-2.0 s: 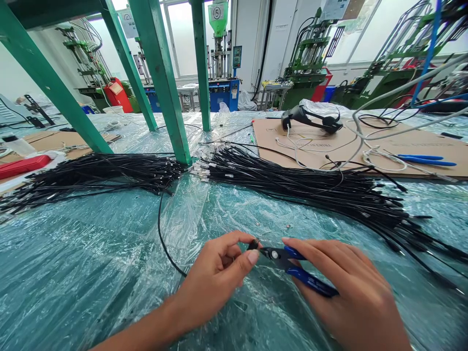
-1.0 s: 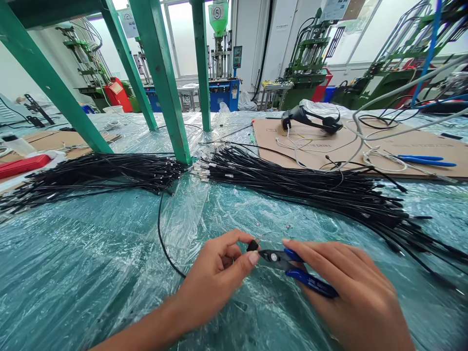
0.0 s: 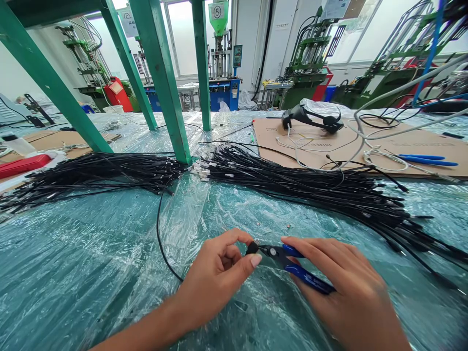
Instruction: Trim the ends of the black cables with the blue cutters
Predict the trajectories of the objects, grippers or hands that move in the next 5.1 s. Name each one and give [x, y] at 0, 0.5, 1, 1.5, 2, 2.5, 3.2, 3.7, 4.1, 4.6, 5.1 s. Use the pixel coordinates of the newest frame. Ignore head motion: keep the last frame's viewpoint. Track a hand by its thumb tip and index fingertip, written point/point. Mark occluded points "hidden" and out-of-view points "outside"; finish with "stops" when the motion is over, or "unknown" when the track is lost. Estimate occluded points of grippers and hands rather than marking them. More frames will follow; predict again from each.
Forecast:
blue-handled cutters: [290, 262] [290, 267] [290, 263] [289, 263] [290, 266] [288, 264] [288, 272] [287, 265] [287, 264] [287, 264] [287, 269]
right hand: [302, 255]/[284, 243] [302, 261]/[284, 247] [299, 255]/[285, 241] [301, 256]/[285, 244] [299, 259]/[285, 244] [298, 255]/[283, 242] [297, 262]/[281, 247] [298, 256]/[283, 244] [300, 256]/[282, 243] [299, 257]/[282, 244] [297, 263]/[283, 247]

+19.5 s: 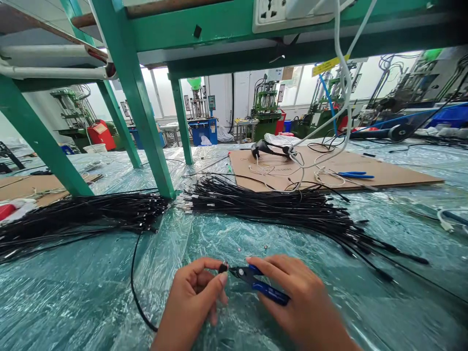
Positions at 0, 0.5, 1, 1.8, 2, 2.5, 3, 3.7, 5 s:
blue-handled cutters: [256, 282] [266, 262] [280, 254] [284, 256] [287, 259] [285, 262] [281, 256] [264, 288] hidden
black cable with connector: [132, 279] [132, 278] [131, 279] [136, 279] [138, 278] [141, 276] [140, 276] [136, 276] hidden
left hand: [232, 270]/[226, 272] [225, 261]/[223, 262] [225, 262]/[224, 262] [226, 263]/[222, 262] [229, 264]/[224, 265] [231, 266]/[224, 265] [235, 269]/[228, 267] [236, 279]/[229, 276] unknown
right hand: [263, 283]/[246, 263] [264, 263]/[258, 247] [279, 245]/[275, 244] [287, 257]/[281, 260] [291, 258]/[285, 261] [291, 253]/[286, 257] [270, 276]/[276, 239] [269, 291]/[252, 269] unknown

